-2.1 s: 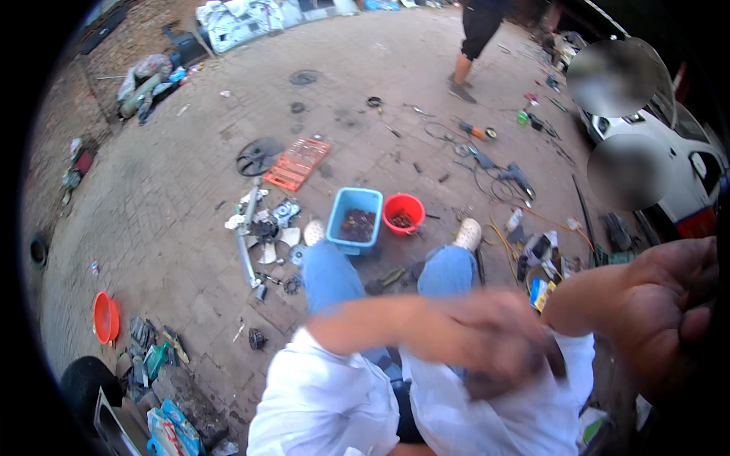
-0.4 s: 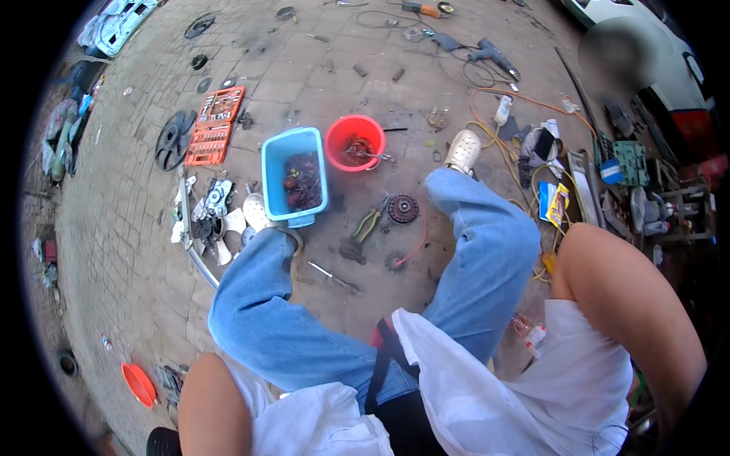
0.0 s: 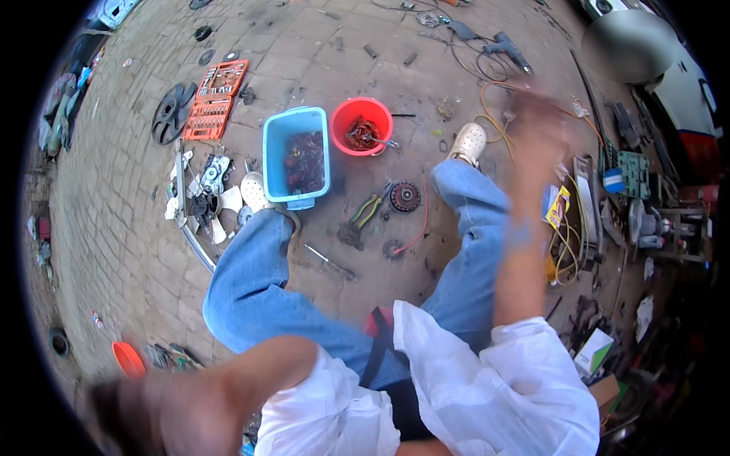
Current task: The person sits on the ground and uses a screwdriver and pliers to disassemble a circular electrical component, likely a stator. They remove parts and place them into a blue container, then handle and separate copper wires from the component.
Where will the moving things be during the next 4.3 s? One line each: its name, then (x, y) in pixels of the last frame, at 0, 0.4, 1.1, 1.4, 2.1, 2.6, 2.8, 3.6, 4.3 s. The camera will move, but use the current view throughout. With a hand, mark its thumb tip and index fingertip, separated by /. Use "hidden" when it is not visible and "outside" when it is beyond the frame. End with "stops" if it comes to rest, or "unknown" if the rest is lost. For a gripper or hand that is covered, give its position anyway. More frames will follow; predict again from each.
red plastic bucket: (362, 127) (362, 127) (365, 125) (337, 120) (297, 136) (370, 130) (369, 143) (366, 152) (366, 152)
bunch of copper scraps: (362, 133) (362, 133) (371, 134) (355, 120) (324, 140) (306, 152) stops
small metal scrap piece: (387, 142) (381, 143) (416, 159) stops
right hand: (531, 117)/(533, 113) (389, 138)/(394, 144) (450, 152)/(451, 158) (463, 133)/(465, 135) (432, 123)/(432, 121) (448, 121)/(447, 120) (446, 121)/(446, 121) (421, 128)/(424, 128) (422, 136)/(425, 134)

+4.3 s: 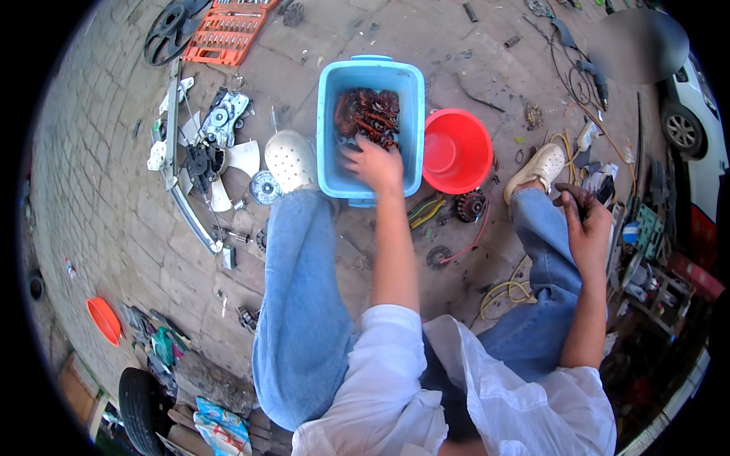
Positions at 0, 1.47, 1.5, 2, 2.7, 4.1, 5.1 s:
left hand: (389, 150)/(363, 139) (396, 147)/(372, 137) (398, 150)/(373, 139) (386, 152)/(356, 148) (434, 169)/(426, 166) (499, 130)/(491, 119) (534, 308)/(554, 281)
right hand: (565, 195)/(563, 188) (562, 192)/(559, 184) (562, 193)/(559, 184) (561, 194)/(558, 186) (594, 205)/(577, 213) (638, 263)/(610, 277) (621, 313)/(583, 335)

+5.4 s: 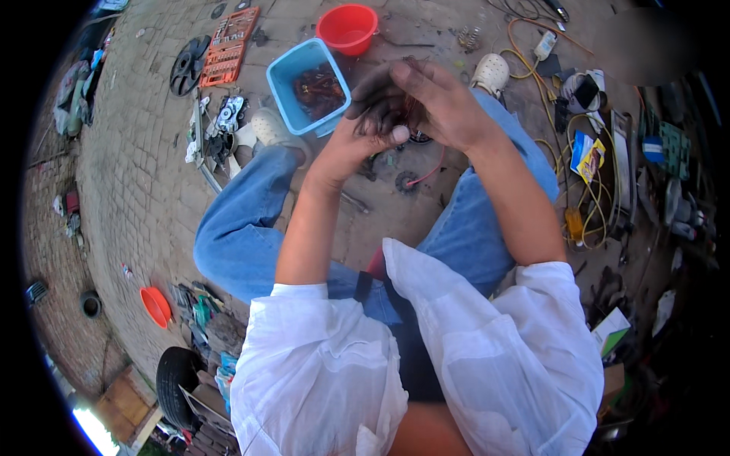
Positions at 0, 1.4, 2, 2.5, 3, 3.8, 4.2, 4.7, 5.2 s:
round motor stator with copper windings: (419, 136) (419, 136) (421, 126) (393, 121) (394, 277) (396, 284) (410, 247) (403, 240) (401, 225)
left hand: (402, 136)/(402, 97) (410, 139)/(388, 131) (430, 139)/(403, 112) (405, 160)/(343, 85) (363, 304)/(320, 265) (372, 316)/(339, 268) (203, 229)/(203, 193) (286, 254)/(300, 203) (332, 244)/(358, 202)
right hand: (402, 66)/(359, 92) (575, 66)/(546, 64) (546, 63)/(520, 70) (401, 127)/(410, 109) (435, 280)/(411, 226) (392, 279)/(402, 250) (431, 266)/(424, 229) (408, 267)/(416, 236) (405, 242)/(412, 223)

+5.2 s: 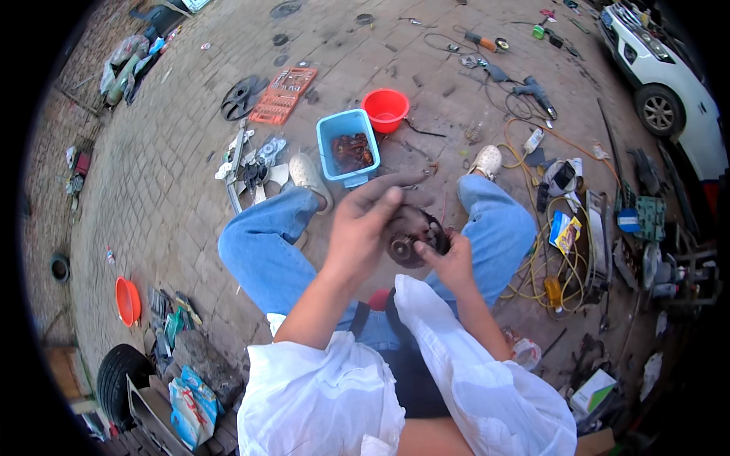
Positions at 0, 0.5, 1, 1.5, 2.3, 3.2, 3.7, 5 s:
round motor stator with copper windings: (414, 237) (404, 260) (393, 215) (365, 235) stops
strand of copper wire: hidden hidden hidden (398, 151) (443, 210) (439, 198) (462, 195) (446, 207)
left hand: (391, 188)/(407, 176) (344, 112)/(359, 102) (398, 159)/(415, 159) (383, 124)/(395, 125) (400, 180)/(414, 177) (439, 198)/(450, 199) (427, 207)/(432, 203) (439, 204)/(448, 206)
right hand: (417, 245)/(422, 236) (407, 274)/(418, 256) (423, 221)/(424, 217) (451, 200)/(434, 208) (464, 188)/(434, 194) (460, 188)/(432, 175) (454, 189)/(448, 177) (472, 198)/(457, 199)

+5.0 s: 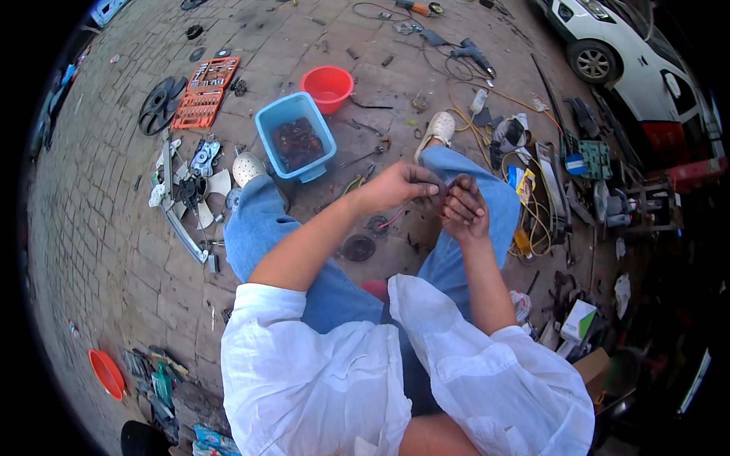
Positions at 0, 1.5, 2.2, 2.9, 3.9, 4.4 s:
strand of copper wire: (447, 194) (403, 220) (511, 120) (469, 134) (389, 234) (463, 159)
left hand: (436, 191)/(443, 191) (385, 226)/(398, 205) (396, 174)/(396, 192) (388, 174)/(389, 193) (390, 199)/(387, 208) (403, 195)/(407, 201)
right hand: (474, 181)/(464, 186) (399, 239)/(407, 263) (518, 108)/(490, 86) (548, 131)/(499, 163) (396, 283)/(360, 264) (509, 158)/(439, 119)

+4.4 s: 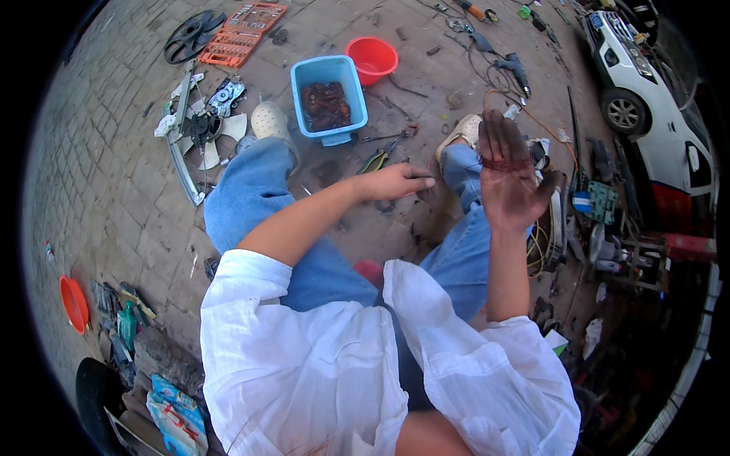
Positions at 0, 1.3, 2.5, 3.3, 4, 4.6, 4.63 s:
strand of copper wire: (505, 165) (571, 131) (485, 153) (459, 149) (470, 146) (464, 142) (462, 143)
left hand: (432, 184)/(432, 191) (434, 169)/(421, 183) (441, 177)/(441, 158) (455, 166)/(448, 143) (456, 161)/(455, 142) (449, 158)/(448, 136) (448, 157)/(447, 136)
right hand: (557, 179)/(502, 121) (536, 136)/(543, 101) (546, 139)/(479, 110) (496, 138)/(447, 112) (512, 140)/(450, 113) (488, 140)/(453, 110) (487, 139)/(452, 111)

